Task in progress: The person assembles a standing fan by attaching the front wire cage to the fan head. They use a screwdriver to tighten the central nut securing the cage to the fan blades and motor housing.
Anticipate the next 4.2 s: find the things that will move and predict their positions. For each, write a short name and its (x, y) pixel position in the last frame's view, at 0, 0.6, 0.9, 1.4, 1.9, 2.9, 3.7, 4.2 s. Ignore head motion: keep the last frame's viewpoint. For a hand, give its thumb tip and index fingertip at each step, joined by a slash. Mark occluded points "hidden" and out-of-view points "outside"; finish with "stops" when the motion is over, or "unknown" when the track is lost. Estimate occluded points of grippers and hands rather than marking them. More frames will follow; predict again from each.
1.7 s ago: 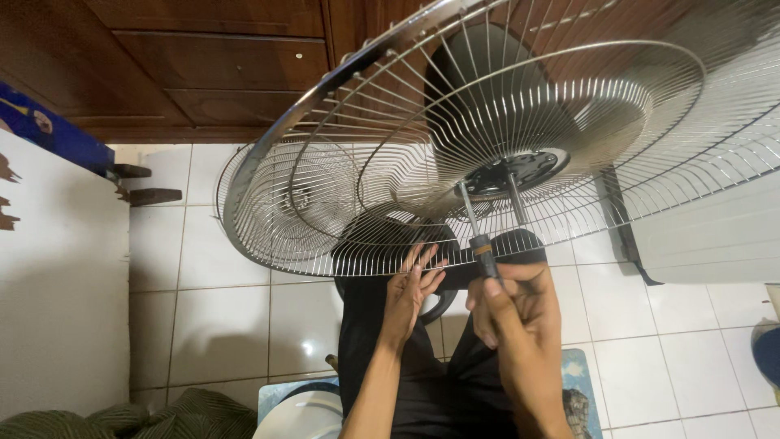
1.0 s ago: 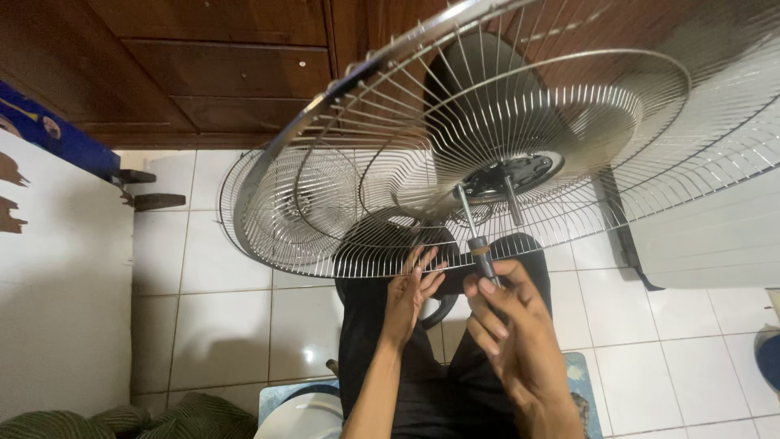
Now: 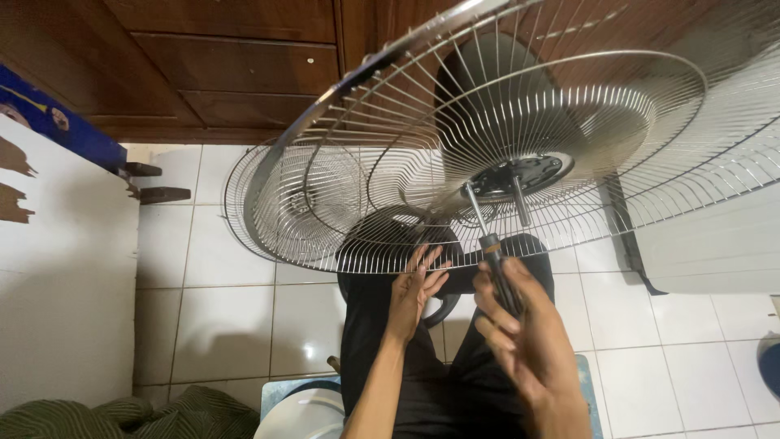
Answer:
screwdriver with black and orange handle: (491, 248) (490, 246) (493, 243) (496, 242) (492, 236) (496, 279) (488, 287) (491, 283)
chrome wire fan cage with black hub: (505, 145) (508, 144) (508, 140) (508, 143) (504, 136) (509, 145) (491, 144) (487, 145)
left hand: (418, 266)/(426, 245) (421, 266)/(429, 245) (420, 265)/(427, 244) (422, 265)/(429, 245) (422, 265)/(436, 266) (421, 267)/(429, 253) (425, 270)/(424, 257) (429, 274)/(430, 266)
right hand: (508, 267)/(491, 273) (497, 268)/(497, 270) (513, 258)/(488, 264) (495, 271)/(514, 263) (506, 257)/(509, 255) (508, 300)/(513, 297) (488, 301)/(499, 296) (491, 297)/(501, 292)

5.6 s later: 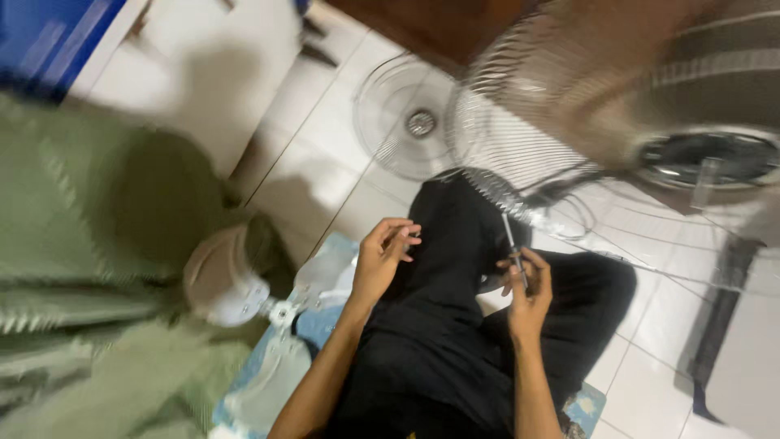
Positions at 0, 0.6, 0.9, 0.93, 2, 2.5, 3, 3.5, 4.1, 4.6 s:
screwdriver with black and orange handle: (516, 254) (360, 285) (343, 288) (343, 289) (372, 277) (477, 306) (548, 335) (566, 340) (611, 317) (653, 265)
chrome wire fan cage with black hub: (658, 134) (658, 134) (658, 134) (658, 134) (658, 134) (658, 134) (658, 134) (658, 134) (681, 169) (693, 167)
small metal screw: hidden hidden hidden hidden (353, 306) (459, 296) (531, 313) (549, 319) (576, 291) (617, 234)
left hand: (405, 231)/(411, 225) (312, 330)/(308, 325) (318, 340)/(319, 334) (319, 341)/(321, 334) (350, 313)/(354, 303) (454, 296)/(459, 293) (531, 317)/(532, 320) (548, 319)/(546, 323) (536, 267)/(536, 246) (541, 238)/(556, 233)
right hand: (512, 267)/(520, 253) (372, 297)/(365, 278) (354, 300)/(345, 281) (354, 300)/(345, 281) (384, 290)/(374, 278) (452, 306)/(459, 289) (527, 326)/(533, 319) (547, 333)/(551, 321) (579, 296)/(587, 295) (619, 239)/(632, 239)

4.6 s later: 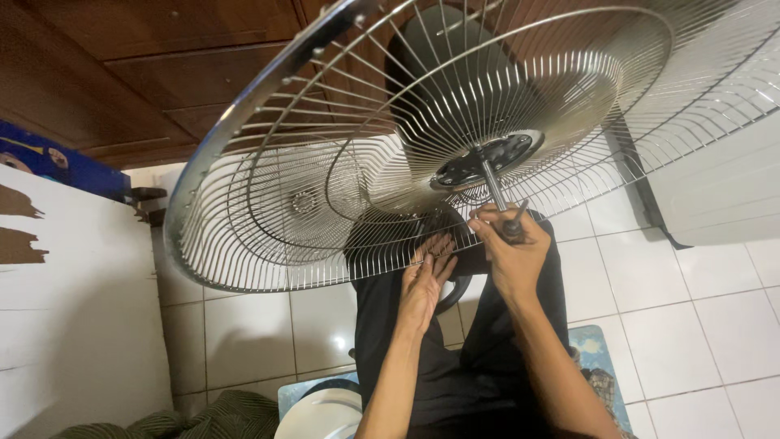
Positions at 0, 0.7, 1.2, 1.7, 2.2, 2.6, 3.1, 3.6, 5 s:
screwdriver with black and orange handle: (514, 223) (495, 214) (494, 210) (509, 195) (513, 192) (508, 197) (509, 199) (499, 220) (479, 240)
chrome wire fan cage with black hub: (469, 132) (454, 140) (464, 137) stops
small metal screw: (470, 219) (460, 198) (463, 188) (460, 185) (462, 184) (461, 183) (464, 185) hidden hidden
right hand: (474, 223)/(484, 214) (462, 203)/(468, 194) (465, 197)/(469, 185) (465, 188)/(484, 186) (466, 189)/(487, 186) (464, 187)/(485, 191) (464, 190)/(482, 187) (482, 231)/(485, 205) (490, 244)/(470, 235)

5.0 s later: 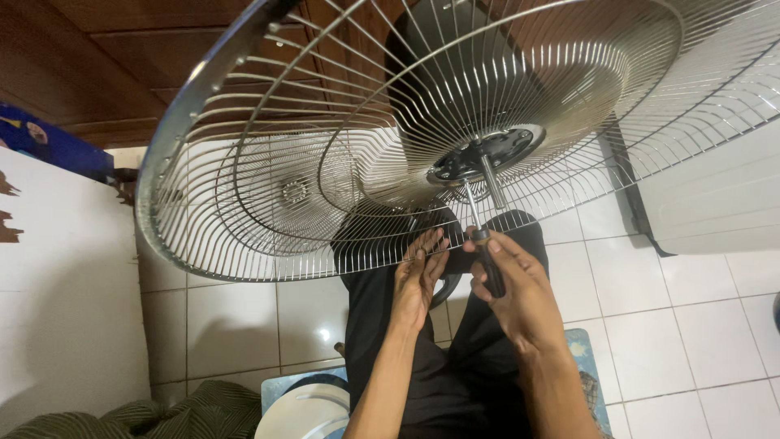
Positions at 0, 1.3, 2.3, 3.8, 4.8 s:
right hand: (493, 243)/(473, 233) (496, 250)/(477, 247) (497, 255)/(476, 257) (511, 254)/(492, 245) (500, 258)/(492, 253)

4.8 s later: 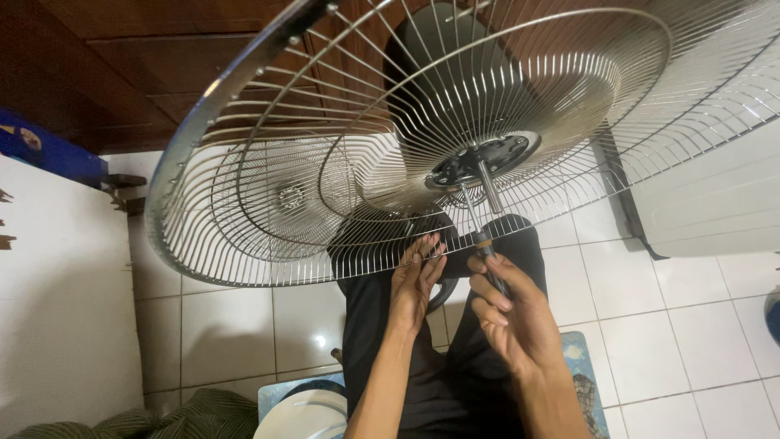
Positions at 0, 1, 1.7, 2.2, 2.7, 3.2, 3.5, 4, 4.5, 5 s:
screwdriver with black and orange handle: (484, 244) (487, 245) (484, 244) (489, 241) (485, 239) (483, 237) (478, 237) (509, 250) (619, 261) (643, 220)
right hand: (496, 260)/(488, 256) (500, 262)/(492, 261) (486, 264)/(489, 256) (490, 257)/(493, 251) (483, 255)/(491, 245) (487, 253)/(490, 254) (494, 248)/(474, 246) (511, 267)/(511, 269) (597, 272)/(609, 275) (633, 227)/(633, 221)

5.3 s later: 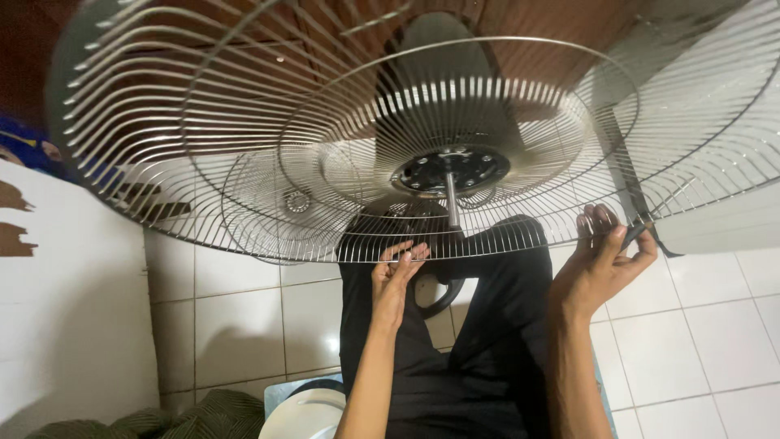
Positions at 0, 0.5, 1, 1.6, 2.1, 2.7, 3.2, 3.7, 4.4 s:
screwdriver with black and orange handle: (641, 224) (645, 215) (647, 205) (637, 210) (621, 223) (603, 227) (495, 282) (420, 257) (416, 253)
chrome wire fan cage with black hub: (445, 134) (440, 141) (436, 142) (440, 140) (441, 129) (427, 138) (436, 143) (460, 143) (466, 144)
left hand: (406, 254)/(410, 243) (410, 255)/(413, 245) (411, 255)/(414, 245) (412, 256)/(414, 245) (412, 259)/(415, 240) (419, 260)/(419, 238) (404, 255)/(406, 235) (386, 253)/(391, 234) (388, 252)/(393, 234)
right hand: (621, 230)/(635, 227) (626, 221)/(641, 215) (627, 213)/(639, 205) (612, 229)/(622, 223) (596, 240)/(610, 235) (585, 243)/(598, 238) (494, 308)/(502, 297) (424, 282)/(425, 269) (426, 276)/(419, 267)

